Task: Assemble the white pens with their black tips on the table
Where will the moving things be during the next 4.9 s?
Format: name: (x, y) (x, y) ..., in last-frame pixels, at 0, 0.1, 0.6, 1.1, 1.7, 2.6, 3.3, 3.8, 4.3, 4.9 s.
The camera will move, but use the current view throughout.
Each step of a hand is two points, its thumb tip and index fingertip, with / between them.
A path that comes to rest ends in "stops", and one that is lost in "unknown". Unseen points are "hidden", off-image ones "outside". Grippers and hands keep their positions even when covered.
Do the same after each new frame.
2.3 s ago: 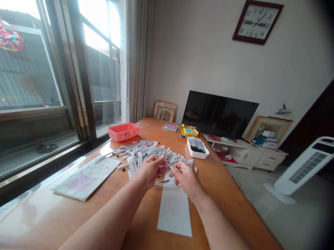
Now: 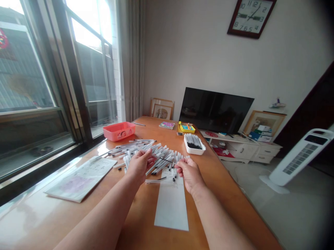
white pen barrel: hidden hidden hidden hidden hidden hidden (163, 161) (166, 167) (163, 163) (162, 159)
black ink refill: (164, 160) (164, 161) (165, 175) (168, 175) (163, 180) stops
left hand: (154, 150)/(149, 155) (149, 147)/(146, 153) (163, 167)/(159, 171) (161, 177)/(156, 179) (161, 174)/(158, 176) (155, 165)/(151, 167) (156, 149)/(156, 149) (159, 151)/(161, 150) (158, 153)/(158, 153) (156, 150)/(159, 149)

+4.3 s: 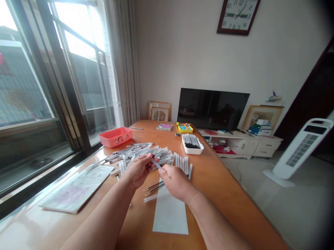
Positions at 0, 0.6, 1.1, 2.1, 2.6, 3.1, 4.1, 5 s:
white pen barrel: (159, 167) (157, 163) (156, 162) (167, 162) (162, 163) (160, 161) stops
right hand: (160, 170)/(164, 179) (162, 165)/(161, 176) (161, 164)/(159, 176) (168, 166)/(170, 173) (171, 159)/(167, 169) (168, 161)/(167, 170) (165, 163)/(165, 168) (164, 163)/(164, 169)

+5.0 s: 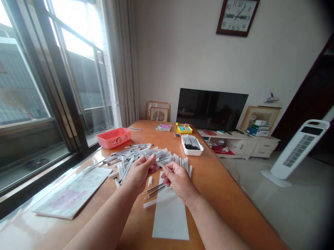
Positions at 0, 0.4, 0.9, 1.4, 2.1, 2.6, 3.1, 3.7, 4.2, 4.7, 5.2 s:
white pen barrel: (158, 163) (156, 160) (158, 164) (158, 165) (155, 165) (129, 152) hidden hidden hidden hidden hidden
white pen barrel: hidden hidden hidden hidden hidden (191, 170) (191, 170) (191, 170) (191, 170) (191, 177) (190, 168)
black ink refill: hidden hidden hidden hidden (161, 171) (156, 168) (159, 170) (159, 181) hidden hidden hidden
left hand: (155, 156)/(152, 163) (158, 159)/(157, 158) (156, 157)/(153, 163) (156, 158)/(151, 164) (155, 157)/(150, 164) (140, 151)/(137, 156) (155, 166)/(152, 169) (159, 177)/(157, 182) (159, 179)/(163, 181) (156, 182)/(162, 180) (152, 177)/(155, 177)
right hand: (164, 166)/(164, 172) (166, 165)/(166, 171) (165, 165)/(162, 173) (162, 168)/(163, 172) (160, 173)/(164, 172) (168, 175)/(168, 178) (170, 172)/(169, 170) (181, 165)/(178, 165) (189, 172)/(188, 173) (189, 185)/(190, 185) (191, 173)/(193, 177)

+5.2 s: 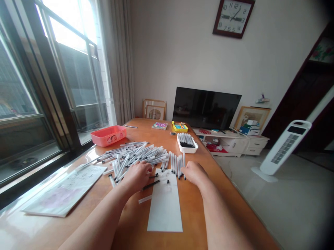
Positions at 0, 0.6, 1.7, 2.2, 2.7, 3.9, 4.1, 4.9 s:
white pen barrel: (184, 165) (155, 167) (153, 165) (151, 167) (156, 166) (154, 162) stops
left hand: (147, 174)/(151, 175) (149, 155)/(152, 155) (150, 156)/(150, 159) (140, 151)/(137, 159) (156, 164)/(156, 167) (147, 155)/(147, 157) stops
right hand: (185, 170)/(187, 174) (161, 177)/(162, 179) (155, 168)/(156, 180) (154, 173)/(157, 183) (155, 171)/(157, 176) (161, 161)/(159, 169) stops

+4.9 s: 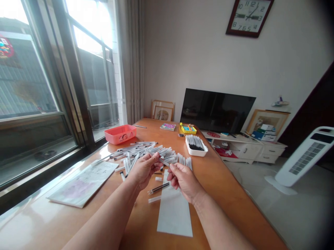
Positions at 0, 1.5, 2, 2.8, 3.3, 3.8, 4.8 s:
white pen barrel: (165, 163) (162, 162) (146, 153) (136, 142) hidden hidden hidden
white pen barrel: hidden hidden hidden hidden hidden (195, 164) (189, 158)
black ink refill: hidden hidden (161, 164) (152, 179) hidden hidden hidden
left hand: (159, 155)/(159, 158) (161, 155)/(156, 162) (152, 151)/(149, 157) (144, 148)/(144, 149) (161, 174)/(160, 173) (156, 172)/(160, 172) (151, 169)/(154, 169)
right hand: (172, 163)/(170, 172) (166, 169)/(170, 171) (170, 174)/(171, 176) (190, 168)/(189, 169) (194, 173)/(195, 174) (195, 171)/(197, 170) (193, 167)/(194, 171)

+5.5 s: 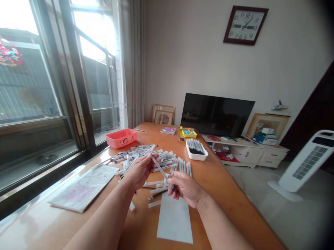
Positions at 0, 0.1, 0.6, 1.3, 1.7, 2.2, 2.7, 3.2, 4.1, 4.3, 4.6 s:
white pen barrel: (162, 172) (164, 172) (161, 168) (159, 169) (165, 169) (159, 168) (167, 167) (169, 169) (165, 165) stops
left hand: (154, 155)/(158, 157) (155, 155)/(159, 158) (157, 159)/(157, 160) (155, 158)/(155, 161) (156, 158)/(158, 156) (156, 158)/(154, 161) (154, 160)/(153, 162) (164, 166)/(164, 170) (160, 160)/(158, 163) (159, 159)/(156, 163) (160, 159)/(157, 165)
right hand: (168, 180)/(169, 182) (168, 176)/(167, 181) (165, 172)/(164, 182) (162, 176)/(164, 181) (169, 169)/(166, 179) (163, 174)/(165, 182) (170, 174)/(172, 182) (168, 173)/(168, 175) (172, 167)/(171, 176) (169, 169)/(170, 173) (169, 169)/(169, 174)

